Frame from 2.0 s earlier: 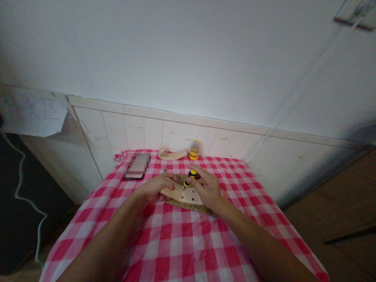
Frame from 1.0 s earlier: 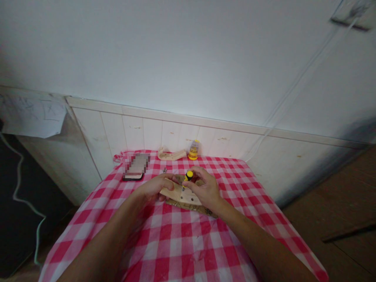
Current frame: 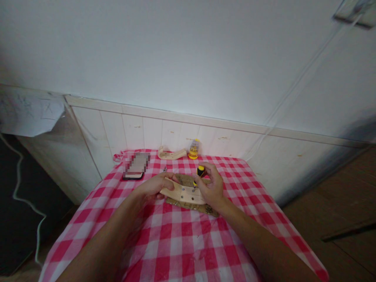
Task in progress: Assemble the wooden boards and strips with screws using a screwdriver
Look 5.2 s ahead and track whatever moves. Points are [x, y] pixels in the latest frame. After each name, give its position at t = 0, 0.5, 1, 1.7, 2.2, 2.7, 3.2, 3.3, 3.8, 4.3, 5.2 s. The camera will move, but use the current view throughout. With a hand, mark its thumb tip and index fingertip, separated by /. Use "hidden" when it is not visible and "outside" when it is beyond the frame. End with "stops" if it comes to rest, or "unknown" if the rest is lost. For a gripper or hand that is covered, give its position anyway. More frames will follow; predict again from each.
yellow and black screwdriver: [199, 174] [197, 175] [199, 175] [197, 177] [195, 175] [190, 177] [189, 177] [188, 178] [187, 178] [188, 178] [198, 174]
right hand: [195, 173]/[197, 164] [193, 174]/[196, 167] [192, 174]/[197, 169] [196, 176]/[190, 168] [191, 175]/[189, 165] [188, 177]/[187, 165] [188, 177]/[186, 165] [189, 179]/[184, 166] [186, 180]/[183, 169] [183, 182]/[186, 173] [193, 175]/[195, 168]

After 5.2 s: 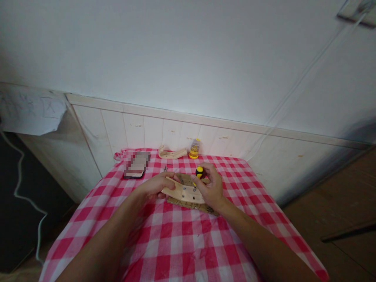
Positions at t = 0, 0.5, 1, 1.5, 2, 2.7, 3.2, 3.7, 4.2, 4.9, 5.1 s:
yellow and black screwdriver: [199, 174] [197, 174] [197, 174] [196, 172] [192, 174] [191, 175] [189, 177] [190, 176] [198, 172] stops
right hand: [193, 174]/[196, 167] [194, 175]/[193, 161] [191, 174]/[194, 167] [192, 172]/[194, 159] [186, 178]/[187, 164] [186, 177]/[186, 163] [188, 180]/[183, 167] [184, 181]/[187, 170] [192, 174]/[196, 165] [194, 174]/[195, 164] [195, 174]/[194, 162]

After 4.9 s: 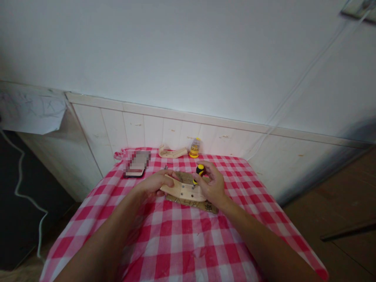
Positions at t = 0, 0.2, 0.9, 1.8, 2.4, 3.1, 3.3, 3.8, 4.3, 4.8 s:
yellow and black screwdriver: [199, 173] [198, 172] [197, 175] [194, 173] [191, 174] [188, 177] [189, 176] [200, 171] stops
right hand: [194, 173]/[196, 163] [195, 173]/[194, 161] [193, 175]/[195, 169] [189, 176]/[191, 165] [187, 176]/[188, 164] [185, 179]/[183, 168] [183, 181]/[185, 170] [195, 172]/[198, 162] stops

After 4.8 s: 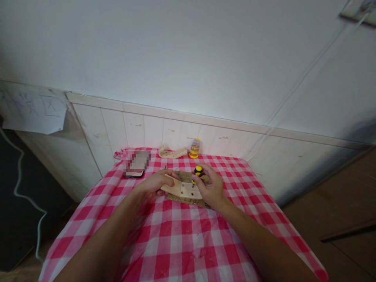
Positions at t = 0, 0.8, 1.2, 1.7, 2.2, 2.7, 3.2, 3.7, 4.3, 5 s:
right hand: [194, 174]/[196, 164] [190, 175]/[193, 164] [188, 176]/[190, 165] [188, 176]/[189, 165] [189, 178]/[186, 167] [184, 181]/[190, 174] [196, 172]/[198, 161] [195, 172]/[196, 162] [195, 175]/[193, 165] [197, 170]/[201, 163]

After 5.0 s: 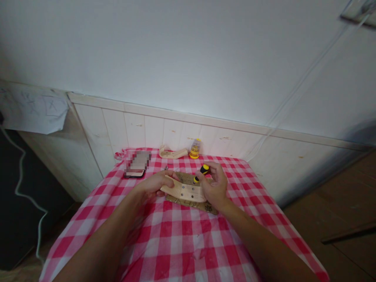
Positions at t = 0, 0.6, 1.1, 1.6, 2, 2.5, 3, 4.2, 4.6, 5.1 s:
yellow and black screwdriver: [202, 172] [192, 174] [190, 175] [189, 176] [189, 178] [189, 178] [199, 174] [197, 174] [199, 175] [196, 174]
right hand: [198, 170]/[202, 164] [187, 177]/[190, 165] [186, 179]/[187, 167] [188, 179]/[186, 165] [186, 179]/[183, 170] [183, 182]/[185, 173] [192, 174]/[196, 165] [194, 175]/[194, 166] [193, 174]/[199, 173] [192, 174]/[197, 165]

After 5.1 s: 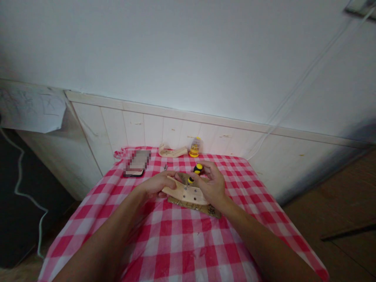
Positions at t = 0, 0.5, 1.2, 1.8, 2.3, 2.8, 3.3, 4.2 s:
yellow and black screwdriver: [196, 172] [193, 173] [189, 177] [190, 177] [199, 171] [198, 172] stops
right hand: [192, 173]/[197, 164] [187, 176]/[191, 165] [190, 177]/[184, 167] [184, 180]/[185, 169] [196, 171]/[197, 160] [195, 173]/[194, 162] [193, 174]/[195, 168] [190, 174]/[193, 161]

